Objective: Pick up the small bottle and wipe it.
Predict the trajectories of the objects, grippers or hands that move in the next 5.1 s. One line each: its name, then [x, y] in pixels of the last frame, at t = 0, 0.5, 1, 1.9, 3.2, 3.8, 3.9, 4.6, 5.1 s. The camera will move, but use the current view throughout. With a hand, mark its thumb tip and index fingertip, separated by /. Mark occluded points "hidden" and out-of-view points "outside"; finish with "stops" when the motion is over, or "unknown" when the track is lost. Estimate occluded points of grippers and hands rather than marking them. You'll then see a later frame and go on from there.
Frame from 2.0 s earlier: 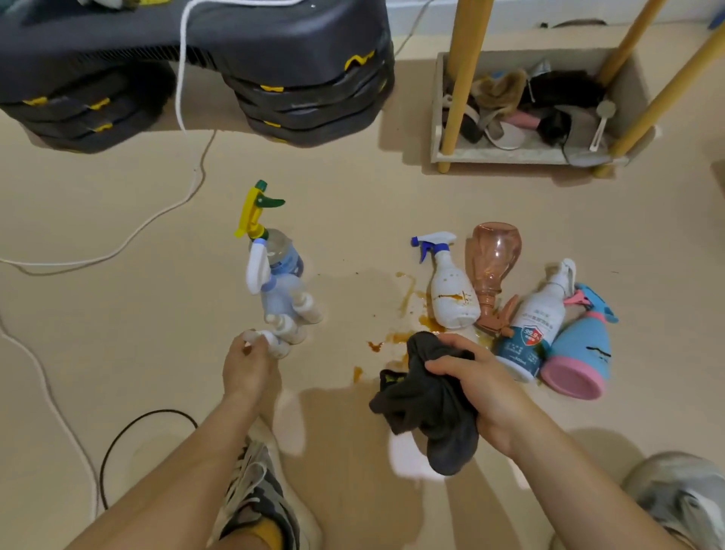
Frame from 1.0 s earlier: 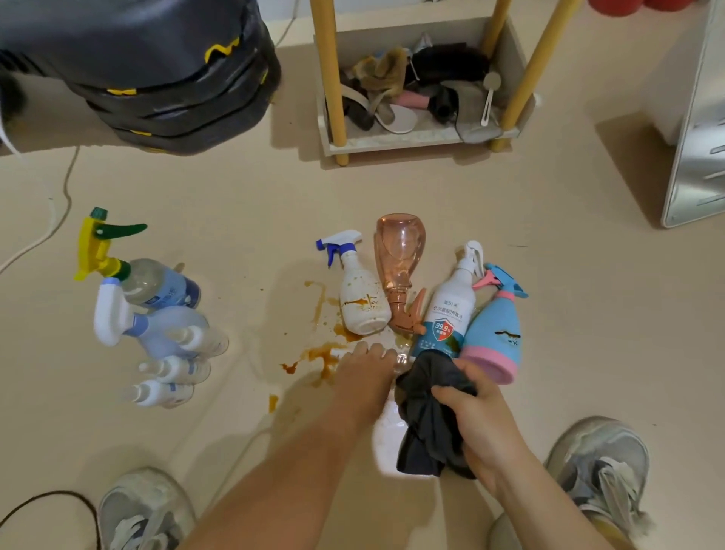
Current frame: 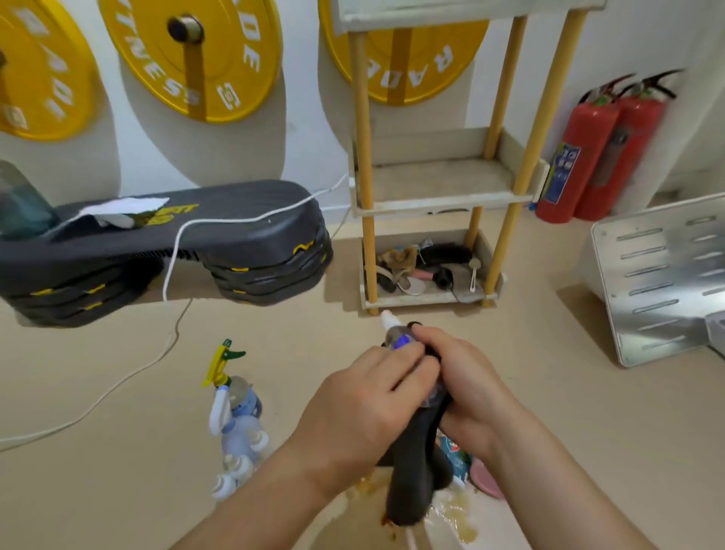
small clear spray bottle with purple label: [404, 346] [429, 280] [407, 250] [400, 256] [307, 287] [332, 269] [363, 246] [295, 290] [291, 250]
gray and green cloth: [417, 454] [437, 360] [390, 377] [390, 373] [336, 409] [357, 392] [363, 393] [343, 415] [367, 326]
left hand: [420, 385]/[428, 354] [435, 317]/[400, 274] [368, 278]/[378, 302] [323, 278]/[295, 323] [284, 260]/[332, 275] [316, 263]/[351, 258] [337, 290]/[365, 252] [329, 279]/[338, 262] [308, 229]/[302, 278]
right hand: [405, 329]/[391, 346] [411, 250]/[393, 251] [405, 289]/[377, 265] [405, 271]/[408, 240] [313, 317]/[321, 296] [338, 304]/[335, 287] [368, 284]/[362, 273] [312, 322]/[316, 321] [390, 219]/[355, 242]

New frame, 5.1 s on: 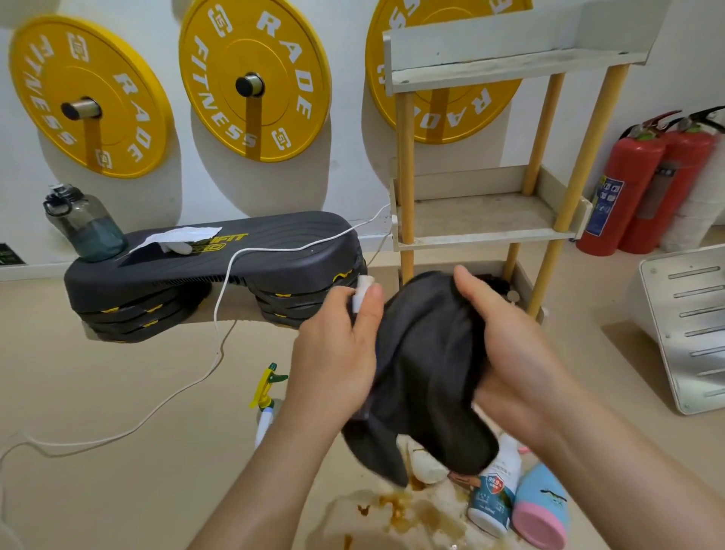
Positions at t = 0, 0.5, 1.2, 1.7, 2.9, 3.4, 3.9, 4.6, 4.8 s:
small clear spray bottle with purple label: [361, 299] [379, 326] [405, 365] [379, 401] [398, 350] [377, 317] [473, 343] [447, 331] [439, 328]
gray and green cloth: [425, 369] [428, 359] [433, 456] [413, 477] [438, 412] [377, 479] [418, 397] [434, 374] [411, 448]
left hand: [374, 279]/[366, 321] [440, 345]/[433, 295] [447, 348]/[422, 358] [419, 349]/[422, 379] [398, 321]/[401, 334] [363, 314]/[368, 330] [392, 353]/[371, 375] [422, 333]/[411, 344] [411, 321]/[395, 363]
right hand: [447, 273]/[414, 291] [430, 302]/[410, 298] [439, 299]/[434, 322] [435, 313]/[447, 349] [454, 277]/[414, 287] [391, 338]/[362, 317] [450, 278]/[443, 282] [435, 306]/[409, 321] [433, 308]/[400, 332]

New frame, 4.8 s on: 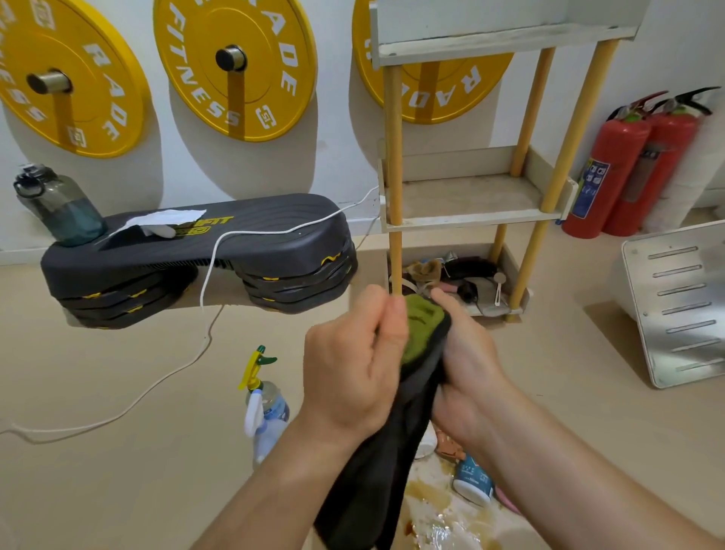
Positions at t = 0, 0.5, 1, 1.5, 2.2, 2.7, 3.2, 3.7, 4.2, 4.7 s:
small clear spray bottle with purple label: [424, 303] [406, 295] [353, 266] [387, 293] [377, 331] [408, 266] [357, 337] [367, 344] [343, 348] [376, 325]
gray and green cloth: [397, 420] [419, 375] [381, 389] [386, 420] [341, 362] [391, 349] [375, 316] [338, 286] [336, 385] [374, 378]
left hand: [396, 294]/[380, 336] [426, 320]/[418, 318] [375, 273]/[387, 282] [359, 272]/[394, 284] [325, 261]/[332, 279] [393, 271]/[419, 293] [368, 263]/[368, 267] [343, 246]/[344, 259] [284, 246]/[307, 257] [371, 268]/[398, 312]
right hand: [419, 285]/[387, 309] [427, 254]/[386, 272] [380, 285]/[351, 278] [372, 297]/[369, 283] [369, 295]/[330, 336] [397, 250]/[370, 288] [333, 341]/[372, 247] [368, 315]/[349, 353] [350, 321]/[348, 334] [383, 313]/[382, 341]

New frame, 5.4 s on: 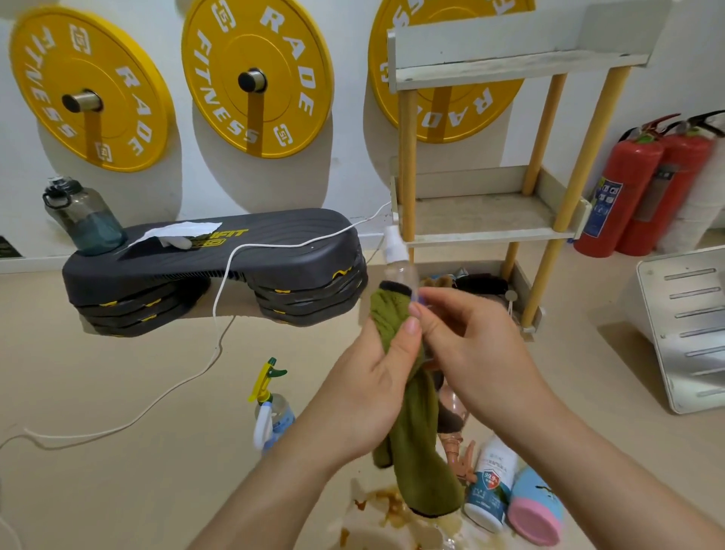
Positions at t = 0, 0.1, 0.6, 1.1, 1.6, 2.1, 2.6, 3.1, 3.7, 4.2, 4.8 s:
small clear spray bottle with purple label: [400, 276] [382, 276] [360, 332] [375, 278] [438, 291] [399, 314] [397, 298] [389, 311] [420, 275] [382, 285] [391, 342]
gray and green cloth: [413, 408] [402, 417] [372, 394] [383, 429] [445, 434] [389, 469] [429, 453] [398, 455] [454, 430] [394, 372] [417, 436]
left hand: [417, 315]/[435, 298] [416, 300]/[420, 306] [392, 316]/[401, 311] [368, 283]/[400, 309] [456, 340]/[447, 291] [382, 304]/[407, 312] [386, 276]/[426, 302] [370, 276]/[414, 298] [410, 302]/[428, 328] [345, 274]/[366, 264] [355, 247]/[375, 305]
right hand: [409, 303]/[394, 295] [402, 311]/[374, 323] [397, 308]/[376, 343] [370, 322]/[369, 300] [445, 289]/[413, 320] [394, 341]/[395, 304] [419, 307]/[381, 332] [418, 331]/[384, 373] [421, 287]/[401, 314] [417, 334]/[405, 289] [403, 319]/[358, 356]

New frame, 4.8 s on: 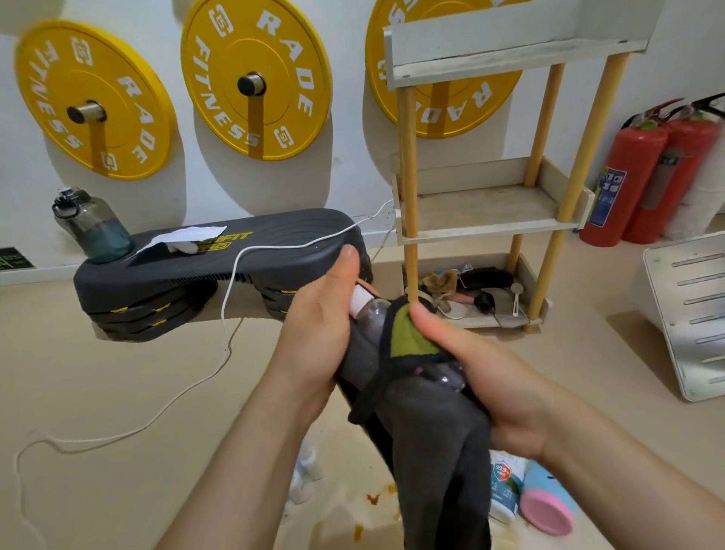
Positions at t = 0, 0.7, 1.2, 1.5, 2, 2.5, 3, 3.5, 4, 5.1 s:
small clear spray bottle with purple label: [397, 335] [417, 279] [383, 269] [353, 263] [355, 262] [358, 271] [361, 281] [439, 308] [402, 366] [435, 341]
gray and green cloth: [425, 425] [418, 384] [426, 392] [405, 390] [370, 401] [398, 412] [394, 397] [389, 419] [350, 452] [414, 422]
left hand: [358, 244]/[380, 300] [388, 324]/[417, 285] [381, 315]/[405, 272] [371, 286]/[364, 290] [368, 267]/[384, 302] [364, 278]/[389, 298] [380, 293]/[385, 260] [335, 283]/[362, 296] [380, 343]/[382, 338] [447, 296]/[440, 269]
right hand: [407, 312]/[365, 349] [445, 306]/[440, 289] [406, 319]/[409, 306] [394, 317]/[373, 314] [382, 344]/[354, 360] [375, 332]/[358, 377] [399, 301]/[372, 291] [415, 297]/[412, 294] [366, 379]/[380, 374] [431, 279]/[395, 310]

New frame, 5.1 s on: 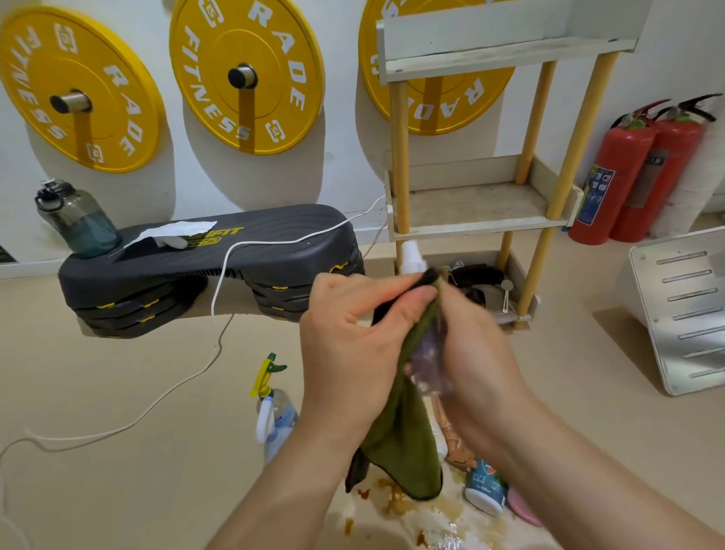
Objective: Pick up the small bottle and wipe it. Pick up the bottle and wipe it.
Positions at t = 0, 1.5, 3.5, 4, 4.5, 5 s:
small clear spray bottle with purple label: [425, 335] [383, 314] [300, 458] [300, 472] stops
gray and green cloth: [402, 414] [380, 444] hidden hidden [386, 478] [421, 452]
left hand: [436, 289]/[429, 261] [385, 327]/[401, 327] unknown
right hand: [421, 273]/[385, 303] [371, 323]/[372, 297] [308, 455]/[312, 454] [300, 470]/[305, 470] [370, 419]/[358, 438] [434, 463]/[432, 463]

